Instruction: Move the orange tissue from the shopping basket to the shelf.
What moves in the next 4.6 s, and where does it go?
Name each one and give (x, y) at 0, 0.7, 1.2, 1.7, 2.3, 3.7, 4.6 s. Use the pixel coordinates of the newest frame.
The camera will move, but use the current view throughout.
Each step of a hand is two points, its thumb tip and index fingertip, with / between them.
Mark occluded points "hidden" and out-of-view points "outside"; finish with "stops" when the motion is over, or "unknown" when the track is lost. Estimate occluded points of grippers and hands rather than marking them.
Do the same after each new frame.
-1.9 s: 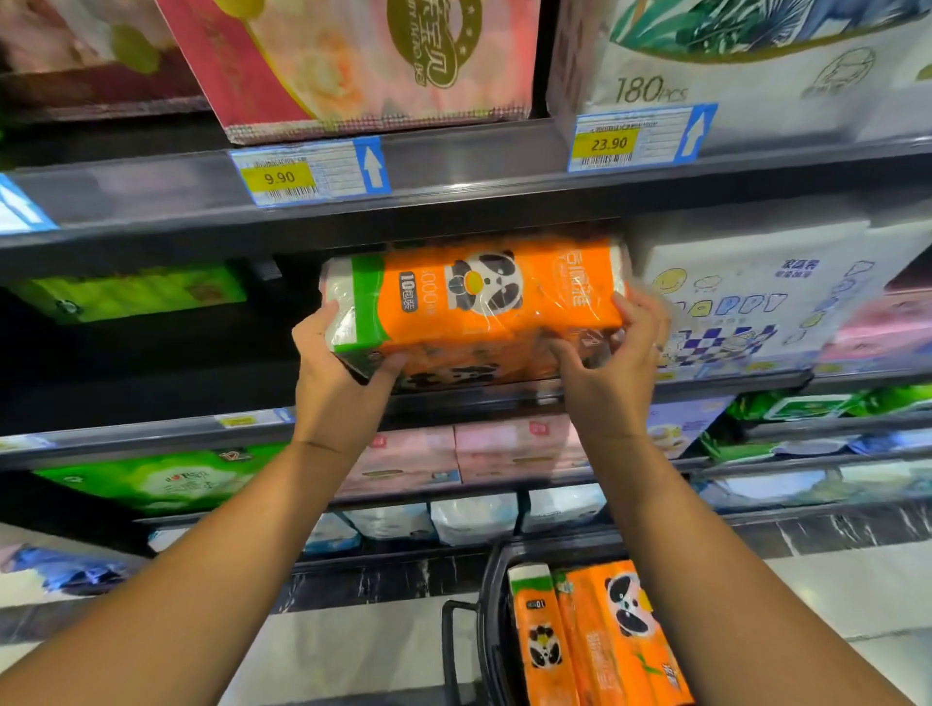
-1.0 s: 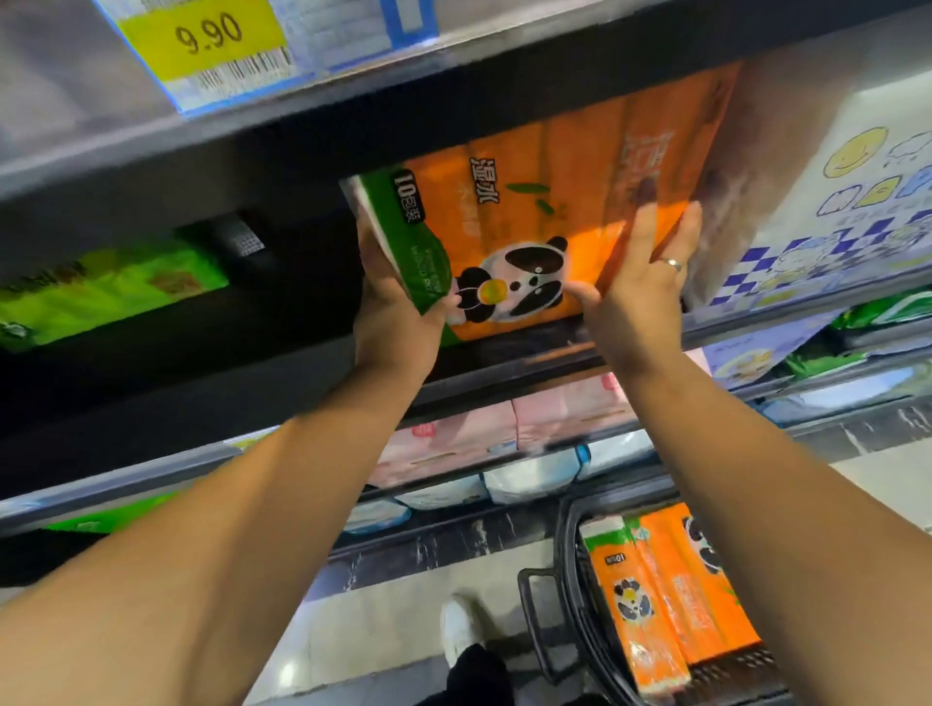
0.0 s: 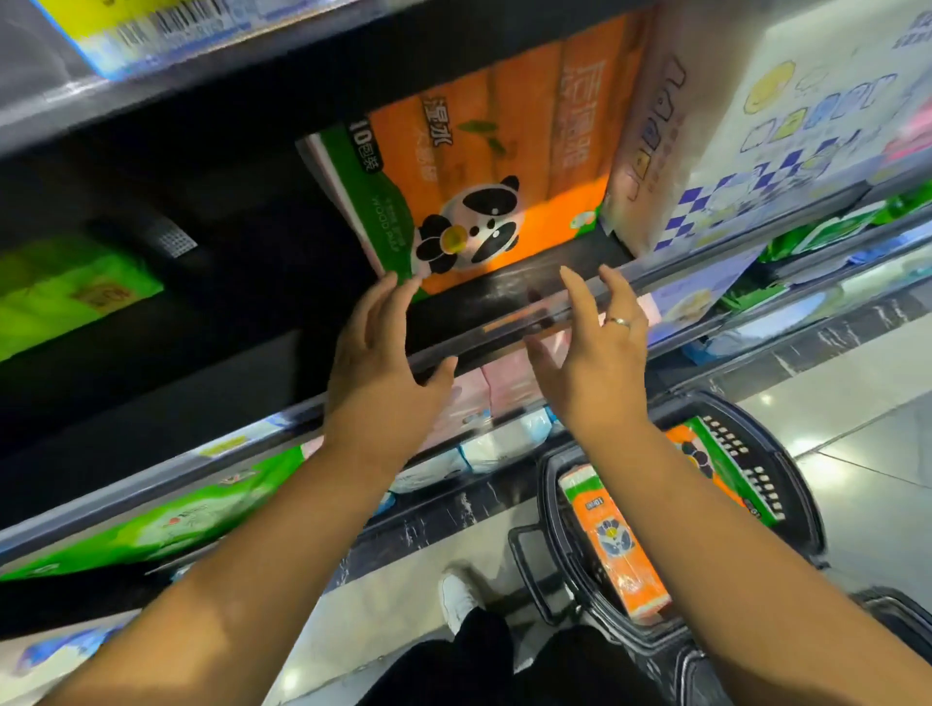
orange panda tissue pack: (615, 542) (615, 542) (618, 537) (616, 542) (639, 533) (620, 548) (232, 598)
left hand: (450, 355)/(412, 273) (642, 521)/(633, 461) (579, 528)/(623, 498) (598, 529)/(633, 510) (604, 534)/(643, 496) (536, 589)/(516, 540) (102, 641)/(79, 577)
right hand: (530, 335)/(566, 272) (682, 538)/(714, 497) (627, 584)/(664, 547) (618, 593)/(655, 555) (656, 595)/(707, 552) (685, 555)/(702, 482) (354, 576)/(395, 467)

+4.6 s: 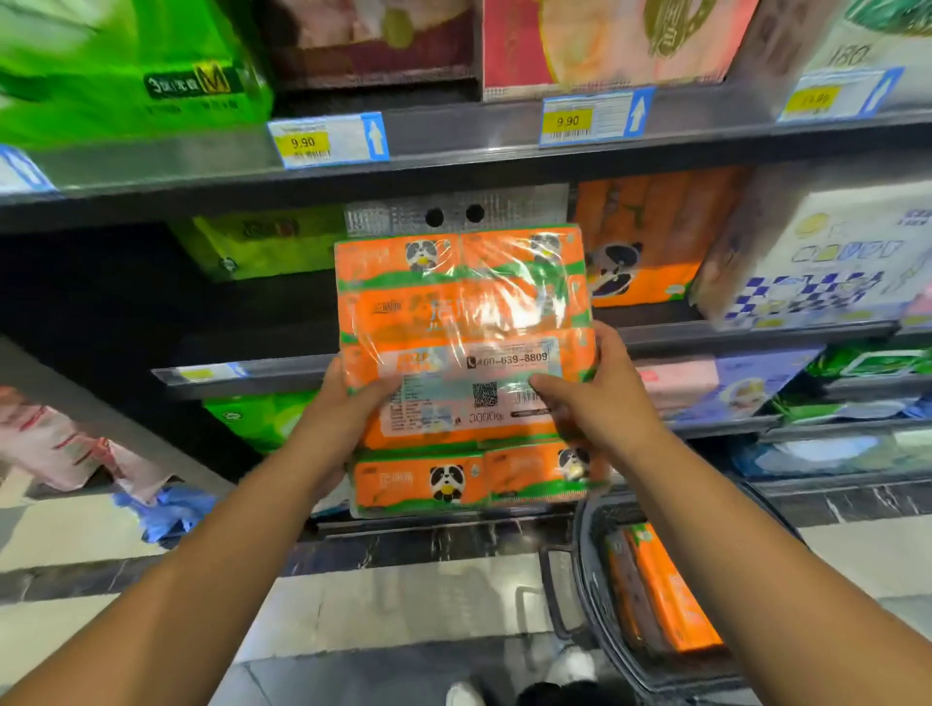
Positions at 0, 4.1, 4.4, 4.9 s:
orange panda tissue pack: (469, 371) (451, 216) stops
left hand: (399, 374)/(383, 350) (453, 299)/(448, 251) (530, 385)/(548, 338) (635, 537)/(650, 497)
right hand: (533, 377)/(569, 330) (477, 289)/(492, 257) (555, 402)/(581, 364) (659, 585)/(689, 558)

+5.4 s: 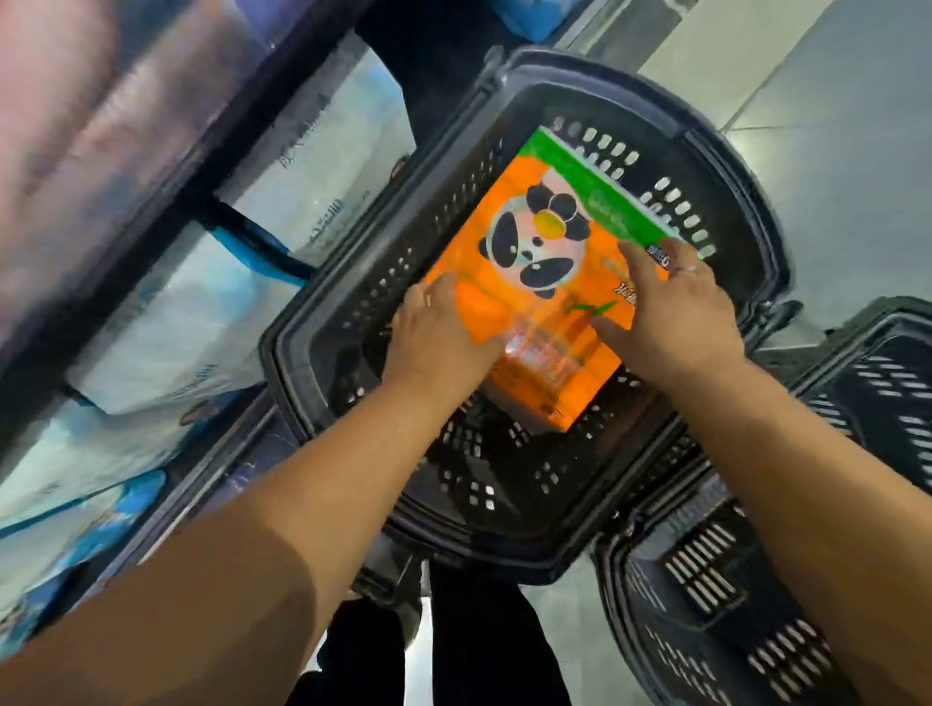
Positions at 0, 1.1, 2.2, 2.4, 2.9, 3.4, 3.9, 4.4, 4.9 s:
orange panda tissue pack: (550, 277) (499, 319) hidden hidden hidden hidden hidden hidden hidden
left hand: (506, 332)/(449, 267) (464, 352)/(379, 335) unknown
right hand: (592, 316)/(630, 234) (540, 315)/(630, 227) unknown

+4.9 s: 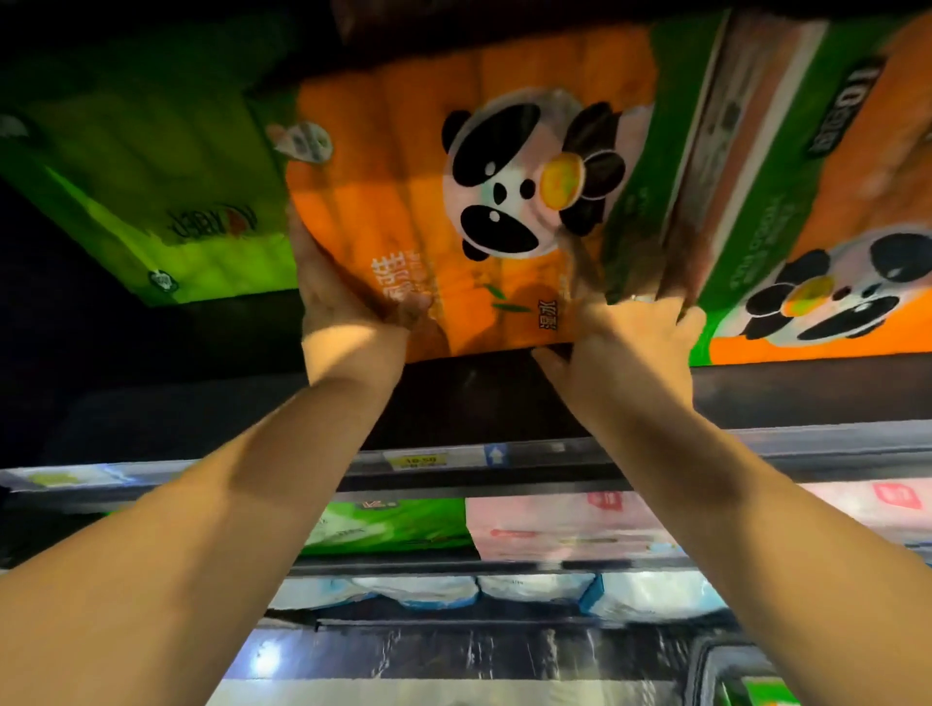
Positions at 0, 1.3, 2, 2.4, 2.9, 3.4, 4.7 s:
orange panda tissue pack: (473, 197) (492, 185) stops
orange panda tissue pack: (757, 693) (757, 693) (757, 693) (757, 693) outside outside outside
left hand: (418, 290)/(298, 212) (561, 471)/(543, 345) outside outside outside outside outside/(584, 641)
right hand: (546, 343)/(574, 241) (629, 419)/(669, 333) outside outside outside outside outside

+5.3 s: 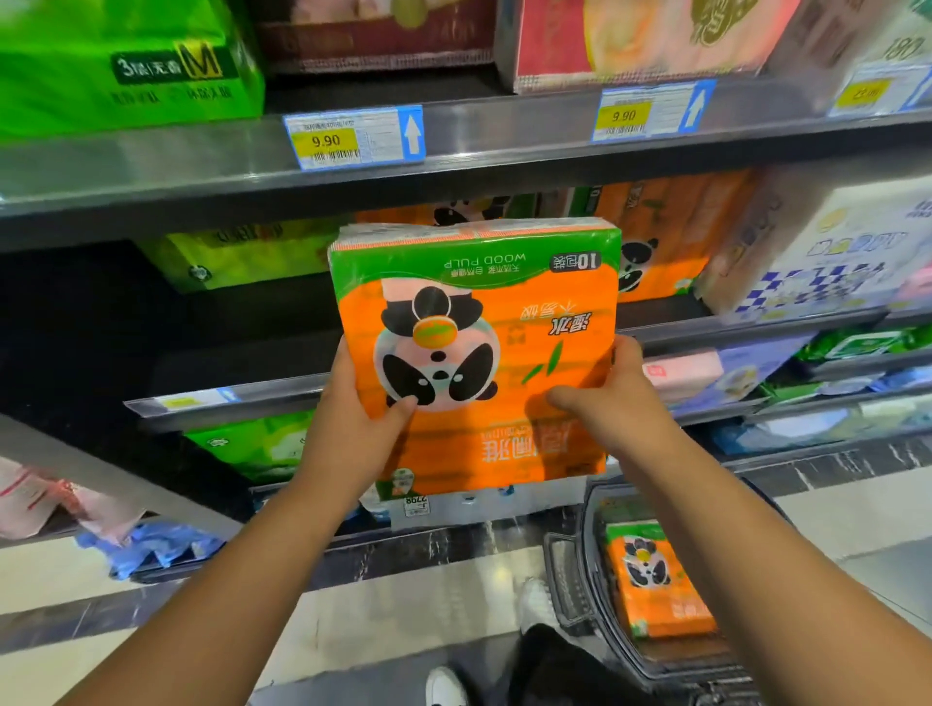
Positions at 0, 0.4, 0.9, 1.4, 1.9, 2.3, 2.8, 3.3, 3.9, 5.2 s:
orange panda tissue pack: (478, 357) (459, 302) (474, 270) (478, 275) (460, 277) (436, 276) (435, 278) (434, 280) (425, 279) (425, 279)
left hand: (418, 389)/(377, 321) (418, 368)/(354, 370) (419, 334)/(388, 346) (426, 323)/(358, 295) (428, 290)/(345, 265) (420, 276)/(368, 248) unknown
right hand: (541, 391)/(588, 339) (563, 350)/(598, 317) (567, 311)/(595, 280) (553, 310)/(584, 283) (536, 305)/(568, 265) (523, 281)/(545, 257) unknown

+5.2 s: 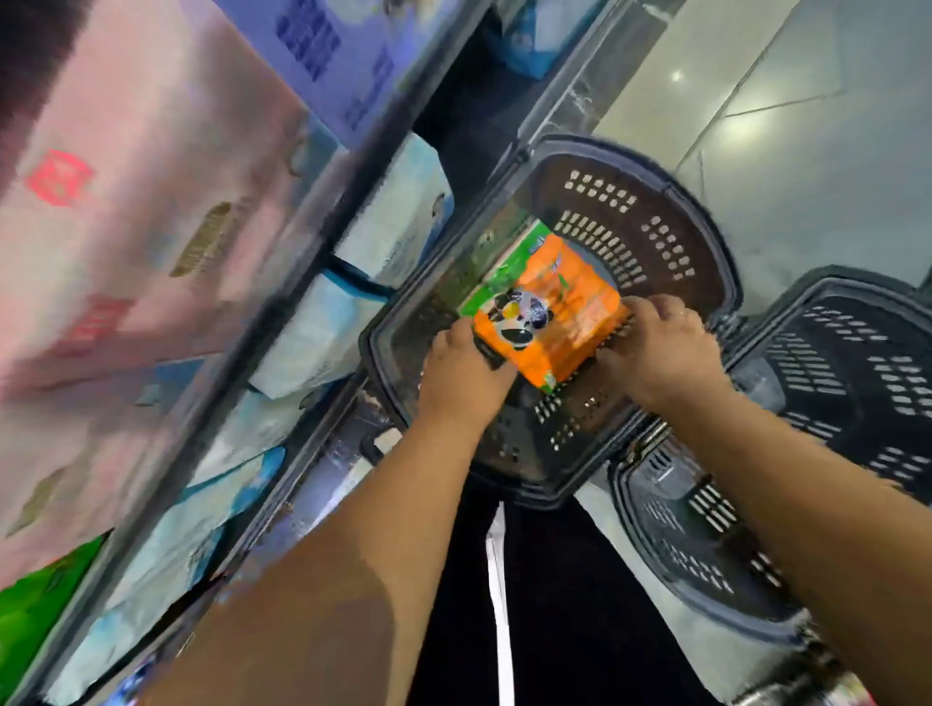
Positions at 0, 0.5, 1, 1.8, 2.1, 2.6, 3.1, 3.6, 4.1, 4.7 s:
orange panda tissue pack: (545, 306) (543, 301) (540, 297) (528, 314) (512, 331) (298, 465) outside hidden hidden hidden

